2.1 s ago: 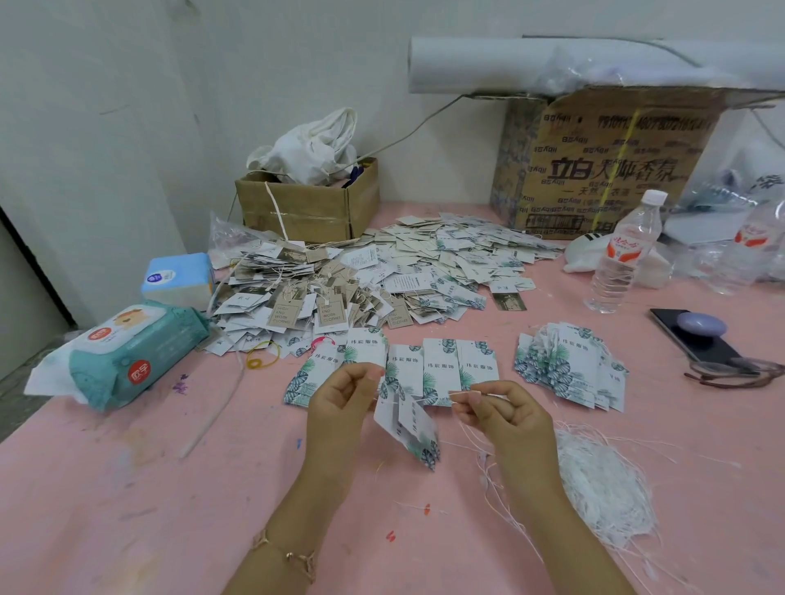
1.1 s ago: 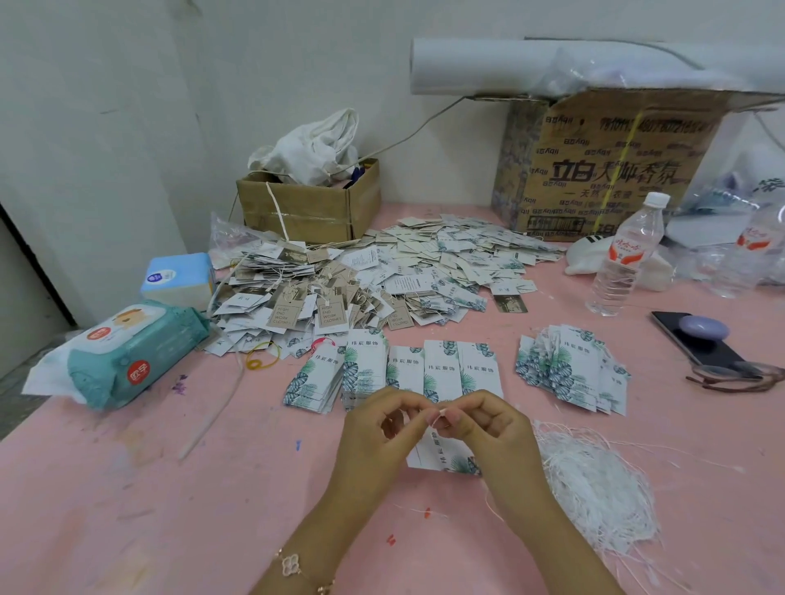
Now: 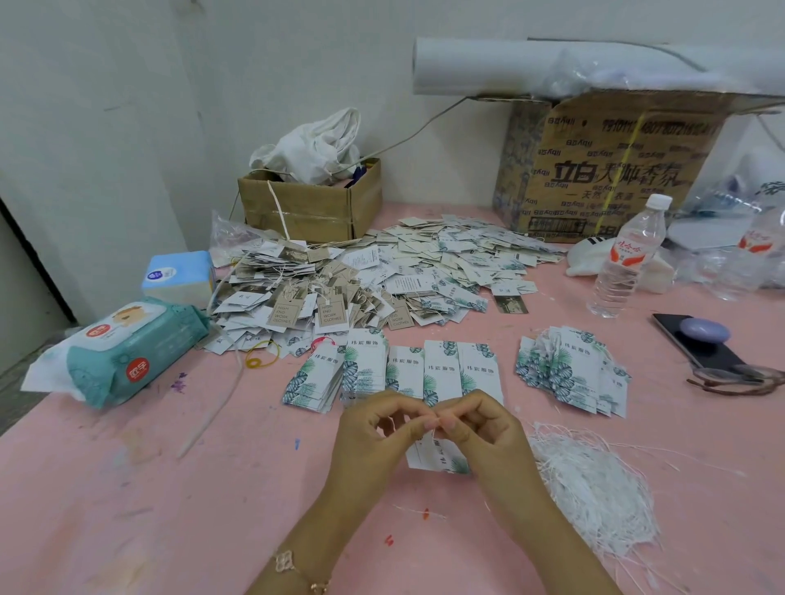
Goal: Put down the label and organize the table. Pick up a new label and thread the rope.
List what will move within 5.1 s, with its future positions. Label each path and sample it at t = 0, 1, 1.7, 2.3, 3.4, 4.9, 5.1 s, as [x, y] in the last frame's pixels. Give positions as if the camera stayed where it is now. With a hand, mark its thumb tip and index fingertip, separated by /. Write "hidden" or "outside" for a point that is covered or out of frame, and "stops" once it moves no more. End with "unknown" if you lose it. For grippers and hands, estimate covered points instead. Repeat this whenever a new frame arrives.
white and green paper label set: [437, 454] [398, 421] [495, 355] [590, 370] stops
white and green paper label set: [480, 368] [480, 368] [480, 368] [480, 368] [476, 370] [357, 379] [390, 394]
white tag string: [434, 420] [341, 372] hidden hidden hidden hidden hidden
left hand: [440, 418]/[437, 418] [329, 361]/[336, 360] [406, 407]/[415, 407] [403, 405]/[409, 402] [397, 405]/[407, 406] [371, 381]/[381, 376] [393, 381]/[416, 385]
right hand: [438, 414]/[438, 420] [422, 442]/[419, 440] [503, 390]/[506, 388] [618, 355]/[622, 358] [504, 411]/[495, 371] [454, 382]/[456, 369] [460, 384]/[460, 379]

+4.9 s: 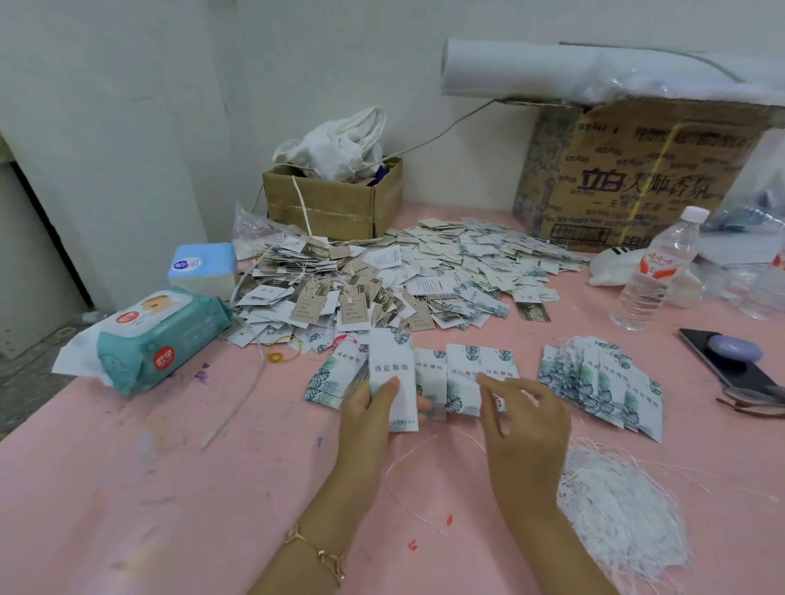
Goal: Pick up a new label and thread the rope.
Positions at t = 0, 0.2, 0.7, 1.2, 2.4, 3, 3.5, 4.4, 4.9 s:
white and green paper label set: [392, 380] [424, 397] [424, 393] [424, 401] [447, 407] [433, 399] [410, 394] [452, 426] [462, 436]
white tag string: hidden hidden hidden hidden [478, 422] [464, 423] [474, 408] [465, 433] [501, 405]
left hand: [396, 382]/[407, 378] [420, 383]/[442, 389] [423, 390]/[430, 372] [415, 405]/[427, 391] [468, 445]/[481, 413] [453, 417]/[463, 435] [433, 399]/[446, 399] [463, 426]/[478, 443] [464, 440]/[452, 371]
right hand: [482, 388]/[485, 375] [492, 391]/[491, 386] [472, 396]/[461, 381] [474, 447]/[485, 438] [479, 439]/[483, 448] [476, 428]/[472, 430] [506, 414]/[513, 412] [475, 431]/[469, 433] [500, 415]/[495, 418]

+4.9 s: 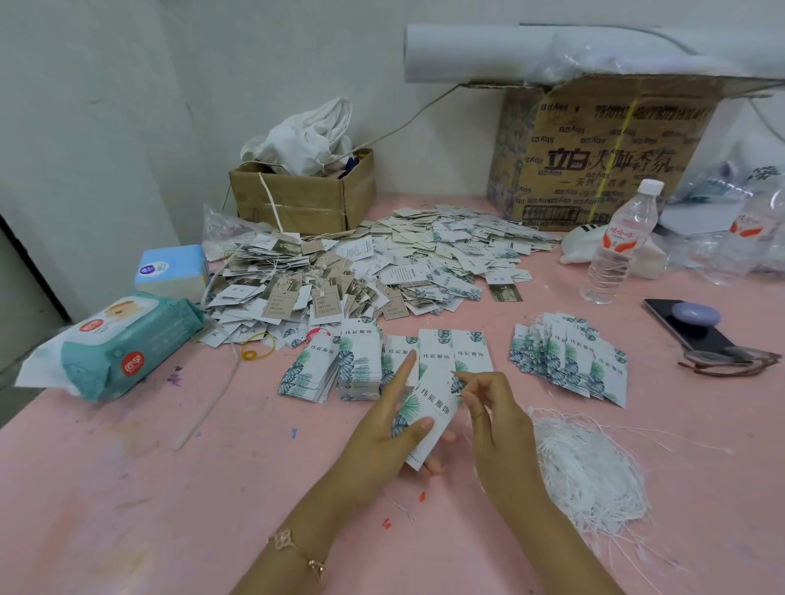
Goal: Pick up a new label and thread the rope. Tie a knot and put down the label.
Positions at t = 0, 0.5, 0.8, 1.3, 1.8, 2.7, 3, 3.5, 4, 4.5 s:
white and green paper label set: [427, 415] [430, 415] [429, 415] [425, 408] [435, 415] [438, 426] [439, 425] [436, 441] [428, 458] [415, 419]
white tag string: [466, 383] [489, 384] [480, 393] [477, 395] [482, 398] [482, 400] [491, 397] [481, 398] [466, 408] [460, 388]
left hand: [433, 420]/[419, 354] [431, 411]/[442, 389] [432, 412]/[445, 385] [425, 409]/[439, 379] [441, 415]/[462, 382] [443, 421]/[460, 397] [448, 420]/[467, 388] [439, 438]/[459, 424] [442, 423]/[450, 413] [374, 368]/[376, 370]
right hand: [467, 393]/[459, 396] [492, 381]/[491, 387] [464, 392]/[465, 397] [468, 398]/[466, 391] [464, 402]/[467, 396] [463, 394]/[466, 395] [465, 393]/[470, 394] [459, 396]/[446, 406] [443, 415]/[458, 418] [478, 392]/[471, 385]

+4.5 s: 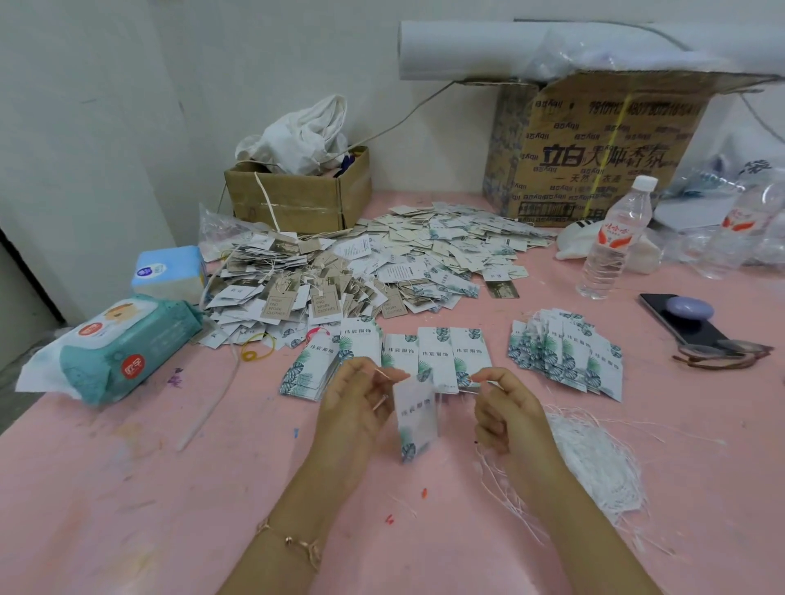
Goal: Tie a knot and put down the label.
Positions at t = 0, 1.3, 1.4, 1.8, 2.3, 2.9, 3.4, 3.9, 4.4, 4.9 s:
white and green paper label set: [416, 417] [432, 456] [432, 455] [431, 455] [433, 456] [436, 460] [436, 459] [441, 455] [368, 449] [400, 400]
white tag string: [460, 385] [436, 399] [435, 399] [435, 403] [435, 407] [433, 420] [435, 415] [414, 408] [345, 372] [345, 353]
left hand: [375, 367]/[377, 369] [427, 402]/[430, 398] [429, 401]/[432, 396] [431, 400]/[434, 398] [440, 405]/[438, 402] [446, 426]/[427, 419] [442, 416]/[435, 411] [417, 392]/[423, 397] [320, 349]/[340, 348] [328, 346]/[347, 349]
right hand: [477, 389]/[471, 382] [440, 401]/[443, 391] [439, 404]/[439, 392] [435, 406]/[437, 395] [434, 408]/[437, 408] [433, 415]/[433, 421] [429, 413]/[439, 422] [435, 408]/[424, 380] [392, 468]/[381, 455] [417, 431]/[419, 433]

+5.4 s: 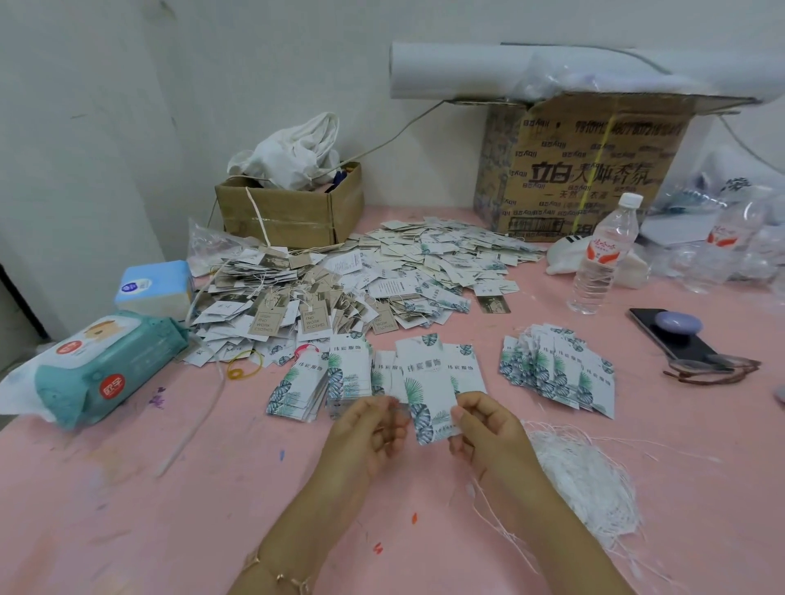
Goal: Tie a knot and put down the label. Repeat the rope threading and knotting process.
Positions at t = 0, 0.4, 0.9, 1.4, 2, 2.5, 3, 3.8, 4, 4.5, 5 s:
white and green paper label set: [428, 388] [535, 357] [558, 355] [566, 365] stops
white and green paper label set: [465, 368] [465, 368] [465, 368] [465, 368] [462, 369] [448, 368] [352, 382] [364, 392] [374, 398] [393, 398] [388, 422]
left hand: [389, 404]/[401, 405] [395, 415]/[406, 414] [392, 417]/[406, 416] [390, 417]/[404, 416] [390, 418]/[405, 417] [395, 408]/[415, 413] [348, 379]/[368, 368] [374, 389]/[382, 386] [382, 396]/[388, 388] [380, 394]/[386, 380] [381, 414]/[395, 395]
right hand: [447, 411]/[451, 409] [542, 380]/[545, 378] [575, 355]/[585, 359] [458, 406]/[451, 363] [472, 410]/[460, 383] [467, 383]/[459, 376] [407, 417]/[407, 365] [440, 406]/[432, 383] [460, 393]/[460, 383] [411, 412]/[410, 395] [444, 416]/[439, 407]

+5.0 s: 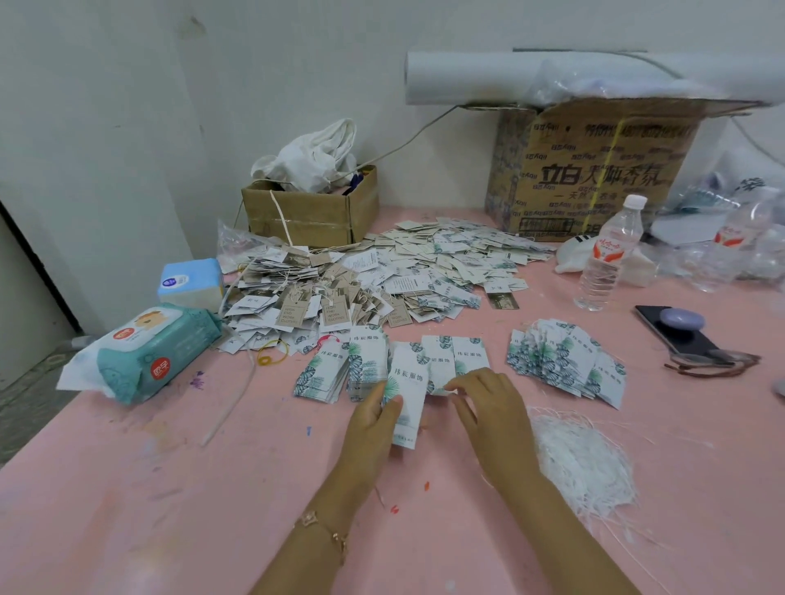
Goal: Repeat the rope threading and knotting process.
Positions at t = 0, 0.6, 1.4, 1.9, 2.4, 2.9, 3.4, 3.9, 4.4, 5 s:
white and green paper label set: [405, 395] [404, 419] [392, 406] [413, 406] [408, 415] [384, 410] [432, 425] [436, 428] [432, 425] [439, 431]
white tag string: hidden hidden [496, 380] [440, 429] [438, 425] [423, 419] [448, 431] [449, 431] [447, 437] [473, 414]
left hand: [397, 396]/[410, 379] [394, 424]/[413, 397] [384, 421]/[375, 358] [434, 424]/[438, 406] [429, 424]/[434, 417] [403, 411]/[410, 406] [441, 424]/[458, 434] [447, 427]/[462, 437] [446, 428]/[459, 451] [445, 435]/[438, 395]
right hand: [454, 399]/[449, 390] [511, 440]/[510, 444] [515, 365]/[496, 372] [443, 439]/[434, 451] [450, 434]/[440, 449] [497, 416]/[497, 394] [443, 443]/[448, 428] [452, 436]/[451, 433] [448, 441]/[448, 440] [468, 425]/[470, 426]

